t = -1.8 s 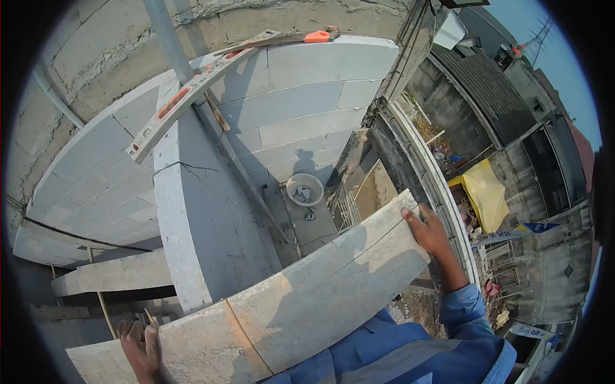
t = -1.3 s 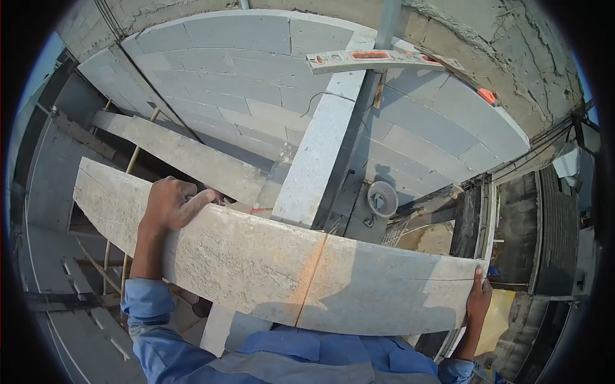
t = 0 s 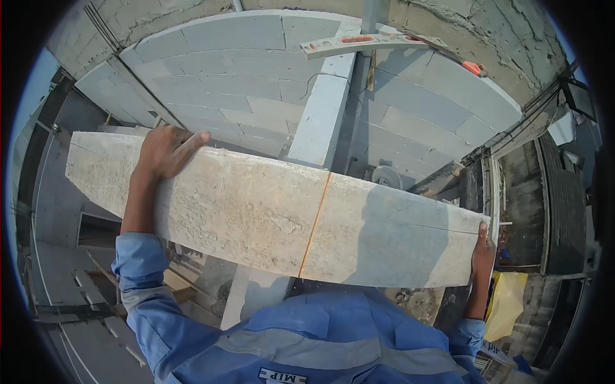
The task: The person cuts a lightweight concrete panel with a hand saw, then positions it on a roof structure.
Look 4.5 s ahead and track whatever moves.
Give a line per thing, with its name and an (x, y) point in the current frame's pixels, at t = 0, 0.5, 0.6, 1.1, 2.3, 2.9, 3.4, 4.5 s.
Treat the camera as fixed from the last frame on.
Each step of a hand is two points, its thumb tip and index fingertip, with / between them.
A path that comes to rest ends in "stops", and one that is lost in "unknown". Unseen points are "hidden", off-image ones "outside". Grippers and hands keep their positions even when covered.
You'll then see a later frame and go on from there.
long grey concrete panel: (277, 216) (283, 197) (289, 192) (286, 102) (298, 182) (303, 171) (294, 185) (280, 319)
left hand: (205, 130)/(176, 146) (218, 120)/(194, 140) (218, 95)/(189, 120) outside/(142, 31) (234, 124)/(211, 145) (214, 147)/(179, 153) (189, 255)/(139, 258) outside
right hand: (482, 225)/(477, 237) (474, 215)/(473, 226) (484, 214)/(474, 222) (567, 168)/(557, 169) (483, 169)/(493, 170) (503, 140)/(507, 144) (486, 90)/(467, 89) (345, 18)/(331, 26)

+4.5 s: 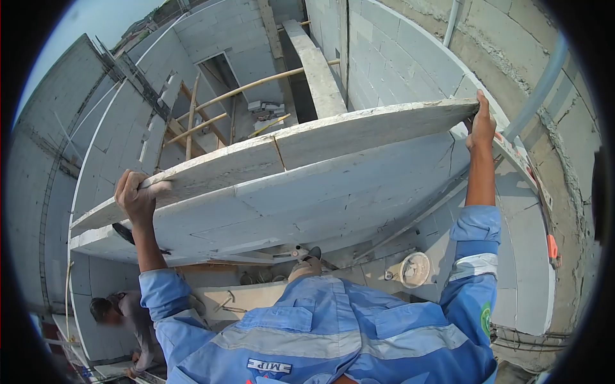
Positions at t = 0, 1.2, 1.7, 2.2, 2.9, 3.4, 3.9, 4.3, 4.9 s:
long grey concrete panel: (255, 160) (304, 130) (280, 157) (264, 160) (261, 157) (248, 161) (250, 165) (256, 157) (261, 149)
hand saw with orange handle: (552, 245) (552, 245) (552, 245) (550, 246) (501, 258) (325, 175) (319, 174) (308, 165) (328, 228)
left hand: (172, 187)/(144, 187) (234, 142)/(218, 119) (270, 145)/(244, 124) (269, 147)/(241, 125) (278, 140)/(258, 114) (270, 150)/(257, 112) (278, 138)/(255, 112) (276, 93)/(256, 109) (274, 90)/(255, 111)
right hand: (481, 93)/(473, 96) (511, 150)/(523, 149) (542, 270)/(558, 254) (547, 267)/(557, 256) (473, 271)/(484, 259) (339, 225)/(330, 205) (332, 219)/(325, 202) (314, 214)/(320, 198) (327, 256)/(332, 234)

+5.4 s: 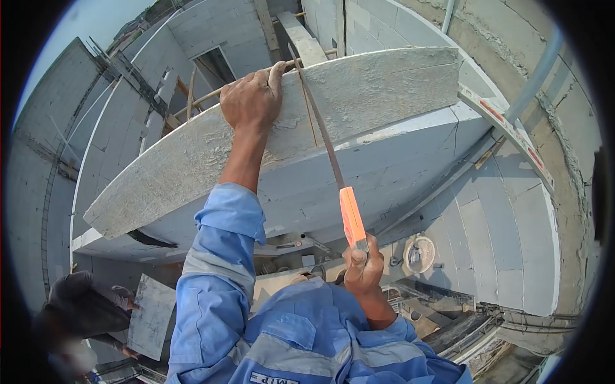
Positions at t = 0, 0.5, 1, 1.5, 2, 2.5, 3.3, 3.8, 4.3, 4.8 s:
long grey concrete panel: (277, 130) (272, 129) (267, 131) (213, 153) (205, 162) (201, 163) (201, 173) (199, 174) (206, 166) (190, 167)
hand saw with orange handle: (351, 211) (345, 185) (351, 186) (319, 177) (315, 168) (318, 162) (270, 134) (258, 143) (292, 152) (307, 147)
left hand: (284, 72)/(266, 94) (281, 66)/(262, 85) (273, 70)/(257, 84) (201, 90)/(200, 110) (204, 103)/(189, 119) (187, 104)/(178, 129) (183, 112)/(176, 136) (181, 115)/(174, 139) (190, 110)/(182, 134) (173, 109)/(167, 135)
right hand: (351, 238)/(352, 216) (362, 227)/(361, 210) (365, 224)/(364, 209) (343, 215)/(336, 198) (352, 195)/(331, 186) (367, 174)/(347, 170) (307, 149)/(295, 149) (317, 176)/(303, 164) (303, 162)/(293, 157) (345, 162)/(332, 161)

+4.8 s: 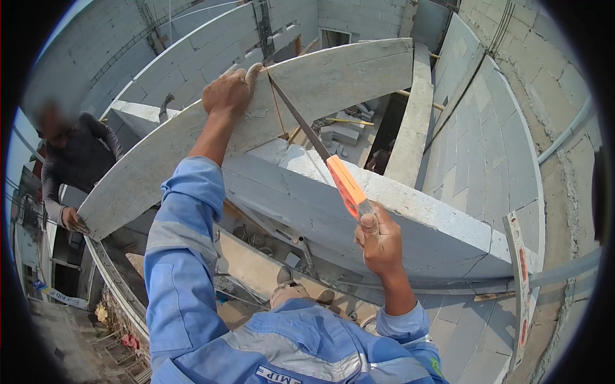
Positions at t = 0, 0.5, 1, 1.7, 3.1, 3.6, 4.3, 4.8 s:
long grey concrete panel: (242, 123) (242, 123) (245, 127) (246, 125) (223, 128) (213, 122) stops
hand saw with orange handle: (344, 180) (330, 205) (283, 101) (300, 146) (300, 157) (309, 180) (300, 156) (285, 132)
left hand: (260, 67)/(243, 82) (259, 65)/(242, 81) (267, 73)/(247, 89) (269, 70)/(247, 85) (319, 81)/(292, 75) (311, 73)/(291, 72) stops
right hand: (361, 218)/(355, 207) (326, 191)/(321, 181) (296, 145)/(298, 148) (306, 172)/(306, 171) (305, 201)/(313, 194) (319, 219)/(321, 210) (306, 188)/(311, 187) (292, 163)/(299, 166)

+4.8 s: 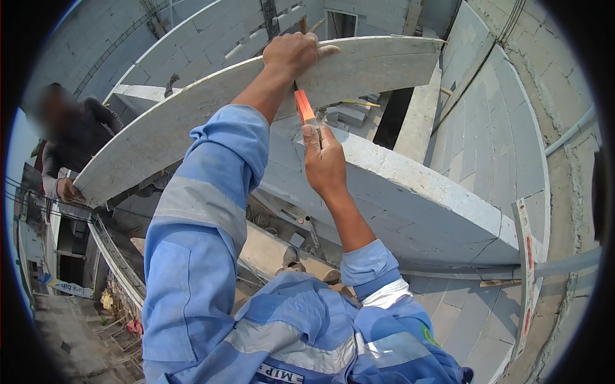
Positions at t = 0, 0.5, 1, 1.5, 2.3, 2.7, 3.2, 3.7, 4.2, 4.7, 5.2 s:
long grey concrete panel: (221, 99) (221, 98) (219, 98) (220, 102) (220, 101) (217, 101) (216, 99) (215, 104) (213, 111) (202, 120) (200, 119)
hand saw with orange handle: (304, 106) (335, 191) (326, 173) (343, 194) (345, 202) (340, 200) (344, 205) (321, 169) (324, 166) (323, 185) (332, 187)
left hand: (326, 45)/(305, 44) (331, 50)/(306, 49) (327, 45)/(305, 42) (310, 45)/(302, 48) (327, 49)/(300, 48) (326, 51)/(299, 47) (329, 51)/(301, 47) (330, 55)/(302, 50) (326, 54)/(307, 53) (326, 61)/(303, 62) (325, 61)/(304, 61)
right hand: (311, 137)/(316, 140) (345, 232)/(336, 223) (341, 206)/(333, 199) (349, 212)/(338, 207) (349, 213)/(340, 207) (346, 215)/(338, 210) (351, 224)/(342, 220) (327, 192)/(325, 193) (333, 192)/(329, 190) (332, 215)/(328, 211) (344, 222)/(336, 214)

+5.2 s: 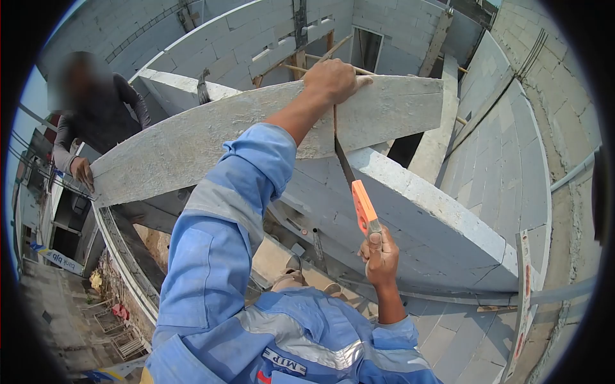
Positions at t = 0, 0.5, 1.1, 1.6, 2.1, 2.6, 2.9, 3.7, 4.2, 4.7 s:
long grey concrete panel: (235, 117) (203, 121) (211, 109) (165, 172) (139, 217) (115, 235) (105, 263) (154, 212) stops
short grey concrete panel piece: hidden hidden hidden hidden hidden (245, 169) (251, 97) (169, 156) (159, 177) (154, 235)
hand saw with orange handle: (362, 203) (420, 249) (417, 184) (416, 187) (404, 196) (404, 196) (404, 196) hidden hidden hidden
left hand: (370, 84)/(348, 80) (350, 43)/(327, 49) (274, 24)/(252, 30) (227, 139)/(202, 142) (195, 220)/(174, 221) (147, 264)/(127, 256) (67, 312)/(75, 310) (159, 266)/(174, 259) (218, 248)/(229, 250) (154, 214)/(168, 220)
right hand: (373, 236)/(363, 229) (429, 290)/(434, 266) (428, 211)/(434, 192) (430, 211)/(433, 189) (350, 156)/(393, 83) (329, 131)/(347, 103) (368, 107)/(396, 87) (208, 140)/(218, 113) (187, 164)/(198, 143) (176, 202)/(173, 194)

